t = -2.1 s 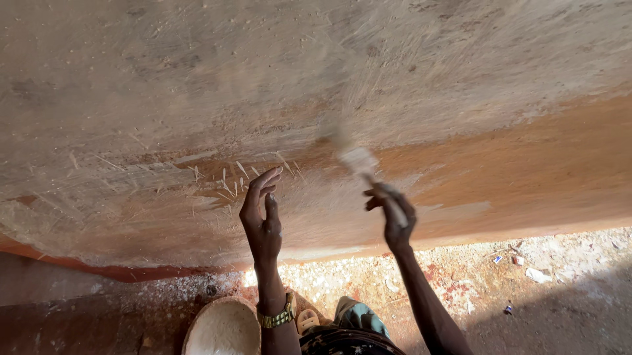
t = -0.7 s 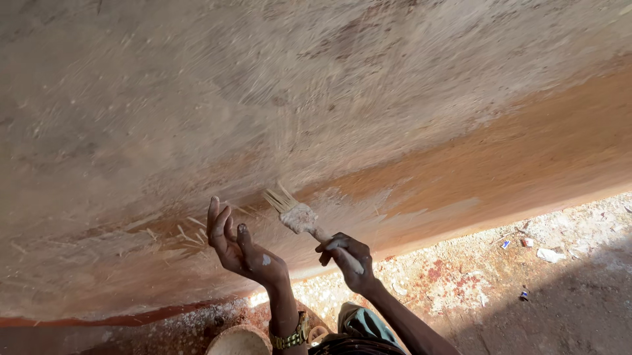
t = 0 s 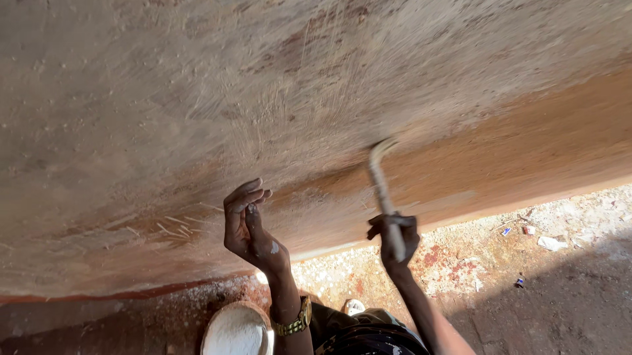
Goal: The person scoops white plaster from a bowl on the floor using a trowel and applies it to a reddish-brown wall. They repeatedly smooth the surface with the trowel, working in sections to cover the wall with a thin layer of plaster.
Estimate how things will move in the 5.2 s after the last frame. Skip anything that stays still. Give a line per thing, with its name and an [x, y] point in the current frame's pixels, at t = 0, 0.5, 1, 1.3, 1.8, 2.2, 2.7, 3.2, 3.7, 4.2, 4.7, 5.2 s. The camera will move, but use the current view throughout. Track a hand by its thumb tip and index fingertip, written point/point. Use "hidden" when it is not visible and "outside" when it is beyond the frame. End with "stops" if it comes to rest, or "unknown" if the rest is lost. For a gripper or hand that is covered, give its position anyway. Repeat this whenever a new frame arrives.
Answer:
plaster-coated paintbrush: [380, 187] [484, 191] [306, 228] [479, 183] [313, 224] [480, 163] [380, 185] [339, 195] [482, 157] [311, 217] [416, 170] [417, 172]
left hand: [250, 204]/[256, 191] [270, 212]/[261, 194] [254, 206]/[232, 197] [256, 211]/[239, 202] [250, 211]/[232, 207] [267, 215]/[259, 202] [254, 212]/[244, 203] [248, 218]/[237, 209] [252, 217]/[245, 206] [254, 216]/[245, 207] [279, 213]/[269, 203] [259, 210]/[250, 203]
right hand: [389, 224]/[389, 220] [469, 230]/[464, 212] [324, 252]/[324, 248] [463, 211]/[462, 199] [333, 243]/[329, 238] [464, 194]/[461, 180] [391, 209]/[382, 202] [348, 219]/[341, 215] [481, 196]/[474, 183] [338, 225]/[330, 226] [413, 196]/[411, 189] [422, 201]/[416, 195]

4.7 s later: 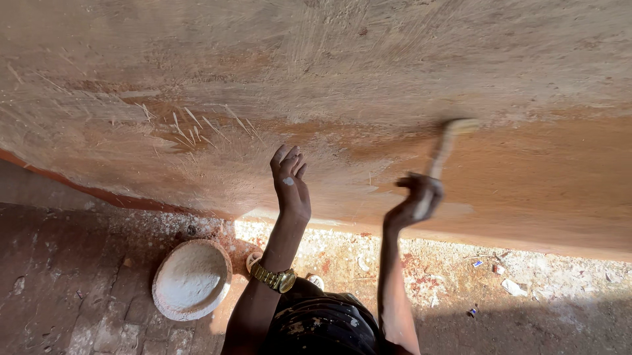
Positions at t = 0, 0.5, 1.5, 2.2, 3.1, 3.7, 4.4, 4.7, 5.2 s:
plaster-coated paintbrush: [437, 163] [438, 165] [447, 162] [426, 162] [349, 170] [456, 214] [222, 296] [202, 316] [189, 303]
left hand: [292, 156]/[283, 145] [273, 146]/[265, 139] [263, 148]/[249, 138] [268, 144]/[264, 130] [285, 179]/[278, 143] [277, 225]/[271, 202] [190, 348]/[189, 343] outside [175, 335]/[158, 322]
right hand: [426, 185]/[425, 179] [433, 193]/[428, 186] [425, 186]/[425, 180] [410, 190]/[409, 183] [344, 194]/[341, 188] [445, 234]/[444, 225] [236, 294]/[239, 300] [210, 316]/[214, 318] [183, 297]/[188, 294]

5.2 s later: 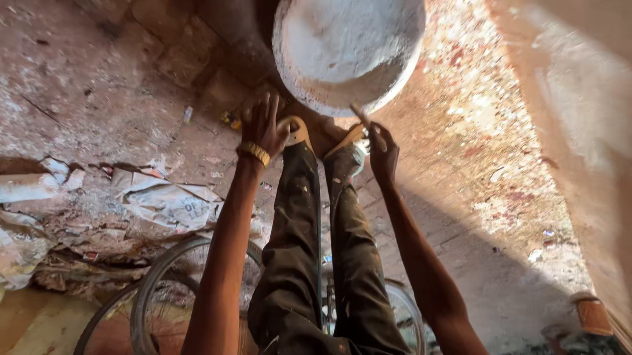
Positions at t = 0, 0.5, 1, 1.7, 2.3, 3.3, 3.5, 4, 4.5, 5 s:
plaster-coated paintbrush: [365, 121] [361, 94] [357, 75] [408, 96] [379, 105] outside outside outside outside outside
left hand: [295, 120]/[279, 79] [321, 143]/[337, 83] [324, 143]/[335, 83] [311, 159]/[302, 127] [317, 170]/[311, 143] [600, 273]/[629, 226] outside unknown
right hand: [364, 106]/[365, 96] [349, 93]/[355, 81] [343, 85]/[350, 68] [445, 105]/[422, 100] [404, 101]/[389, 100] [621, 307]/[614, 295] [603, 289]/[603, 275] outside outside outside

